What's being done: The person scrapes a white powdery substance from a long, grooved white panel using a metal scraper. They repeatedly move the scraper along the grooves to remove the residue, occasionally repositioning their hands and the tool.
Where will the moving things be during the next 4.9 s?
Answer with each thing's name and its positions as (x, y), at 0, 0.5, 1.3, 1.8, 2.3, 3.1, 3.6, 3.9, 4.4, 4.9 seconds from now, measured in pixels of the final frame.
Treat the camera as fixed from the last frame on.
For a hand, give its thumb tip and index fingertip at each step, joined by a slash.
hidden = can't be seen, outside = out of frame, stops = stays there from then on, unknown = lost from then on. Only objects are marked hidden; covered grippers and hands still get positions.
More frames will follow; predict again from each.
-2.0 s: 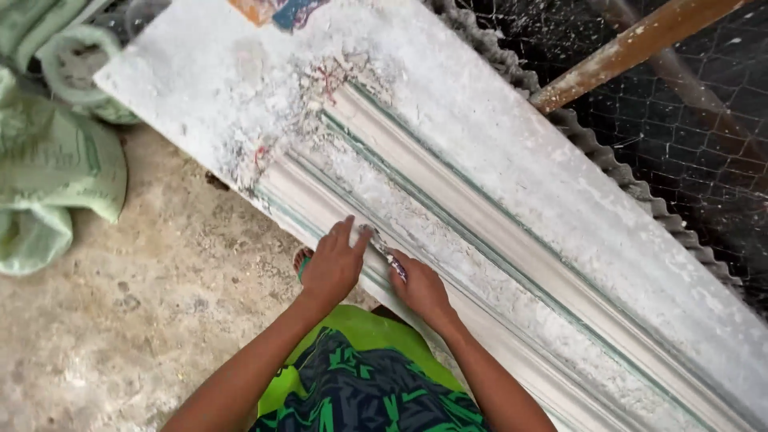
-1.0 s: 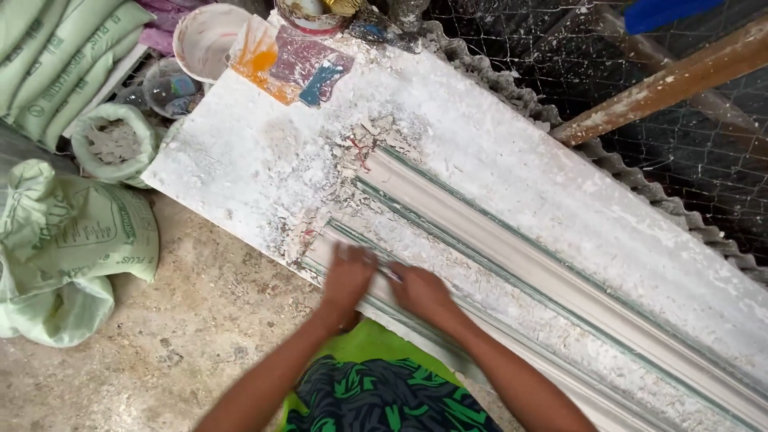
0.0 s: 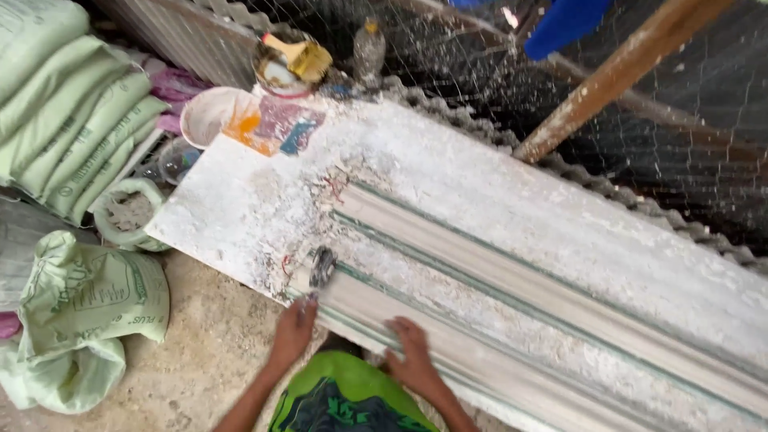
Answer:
metal scraper with purple handle: (317, 278) (296, 240) (380, 282) (498, 352) (435, 301) (482, 350) outside (548, 369) outside (647, 430)
left hand: (312, 301)/(320, 306) (279, 240)/(293, 234) (359, 285)/(382, 287) (478, 346)/(487, 352) (416, 303)/(428, 296) (443, 339)/(475, 353) outside (537, 373)/(543, 361) outside (603, 403)/outside
right hand: (387, 351)/(388, 324) (466, 367)/(517, 376) (457, 363)/(513, 386) (460, 361)/(514, 387) (466, 364)/(514, 389) (546, 409)/outside (546, 413)/outside (554, 414)/outside outside outside

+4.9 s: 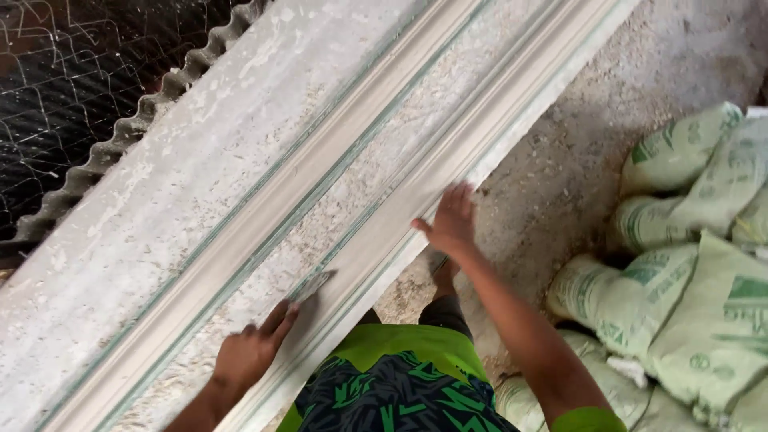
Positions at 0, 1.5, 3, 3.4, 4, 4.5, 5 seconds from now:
metal scraper with purple handle: (306, 292) (361, 201) (412, 148) (468, 101) outside (454, 102) outside
left hand: (256, 340)/(297, 304) (362, 234)/(355, 218) (411, 156)/(407, 167) (462, 116)/(460, 108) outside (465, 102)/(449, 119) outside
right hand: (411, 219)/(453, 183) (481, 128)/(521, 84) (485, 126)/(524, 83) (488, 127)/(522, 89) (531, 126)/(530, 94) outside outside

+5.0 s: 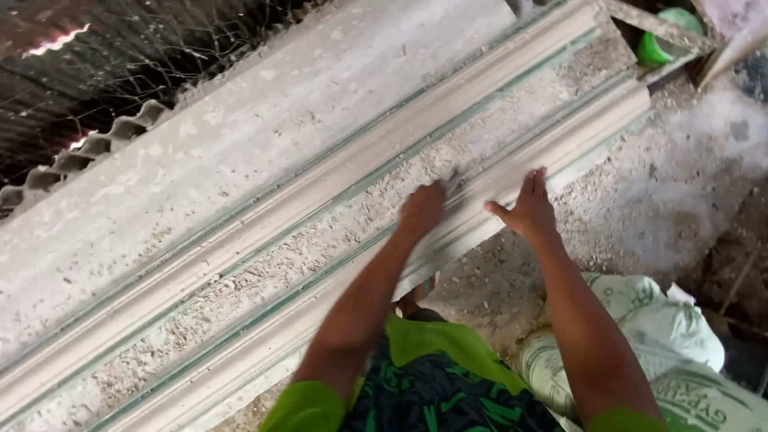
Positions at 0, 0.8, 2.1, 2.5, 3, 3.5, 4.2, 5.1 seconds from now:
metal scraper with purple handle: (448, 185) (458, 193) (609, 84) (541, 140) (603, 89) (657, 54) (464, 284) outside
left hand: (440, 205)/(439, 201) (442, 218)/(446, 208) (599, 101)/(591, 98) (531, 155)/(536, 143) (599, 102)/(592, 109) (655, 74)/(644, 81) (471, 294)/(473, 298) outside
right hand: (483, 208)/(532, 175) (487, 206)/(536, 172) (638, 103)/(641, 109) (633, 106)/(637, 110) (633, 108)/(635, 112) (629, 112)/(628, 113) (630, 107)/(650, 103) outside

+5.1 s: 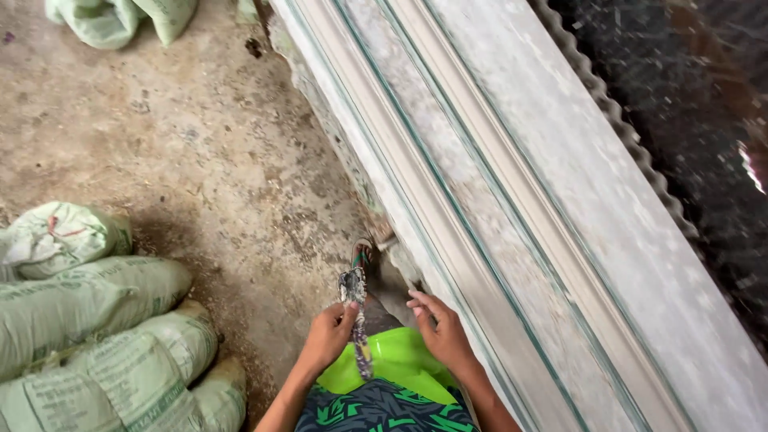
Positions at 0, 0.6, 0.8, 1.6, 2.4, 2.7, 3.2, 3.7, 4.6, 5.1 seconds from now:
metal scraper with purple handle: (356, 310) (308, 36) outside outside outside outside outside outside outside (347, 112)
left hand: (355, 302)/(342, 328) (285, 47)/(293, 68) outside outside outside outside outside outside outside (340, 100)/(355, 115)
right hand: (416, 313)/(408, 295) (308, 53)/(312, 35) outside outside outside outside (216, 57)/(225, 80) (290, 58)/(301, 82) (339, 136)/(342, 140) (344, 168)/(348, 157)

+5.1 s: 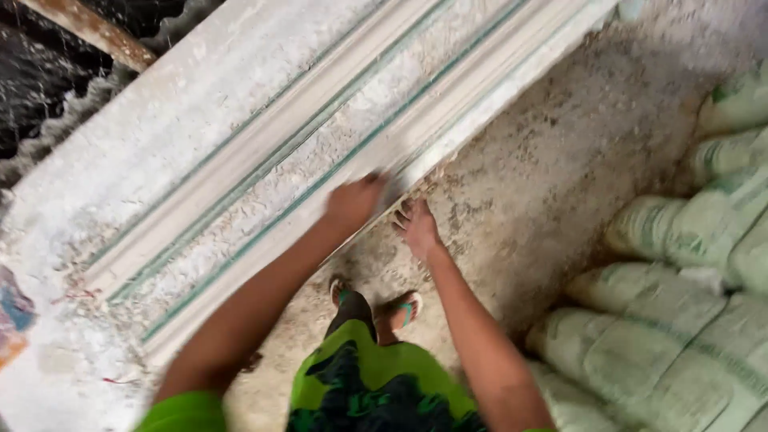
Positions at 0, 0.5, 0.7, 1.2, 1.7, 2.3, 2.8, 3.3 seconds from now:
metal scraper with purple handle: (386, 190) (445, 117) (521, 48) (438, 149) outside outside outside outside
left hand: (376, 199)/(387, 181) (433, 136)/(437, 124) (503, 77)/(512, 60) (406, 179)/(437, 152) (607, 1)/outside outside (587, 8)/outside outside
right hand: (422, 195)/(403, 198) (438, 168)/(404, 186) (457, 160)/(437, 174) (551, 71)/(532, 82) (632, 33)/(601, 43) outside outside outside

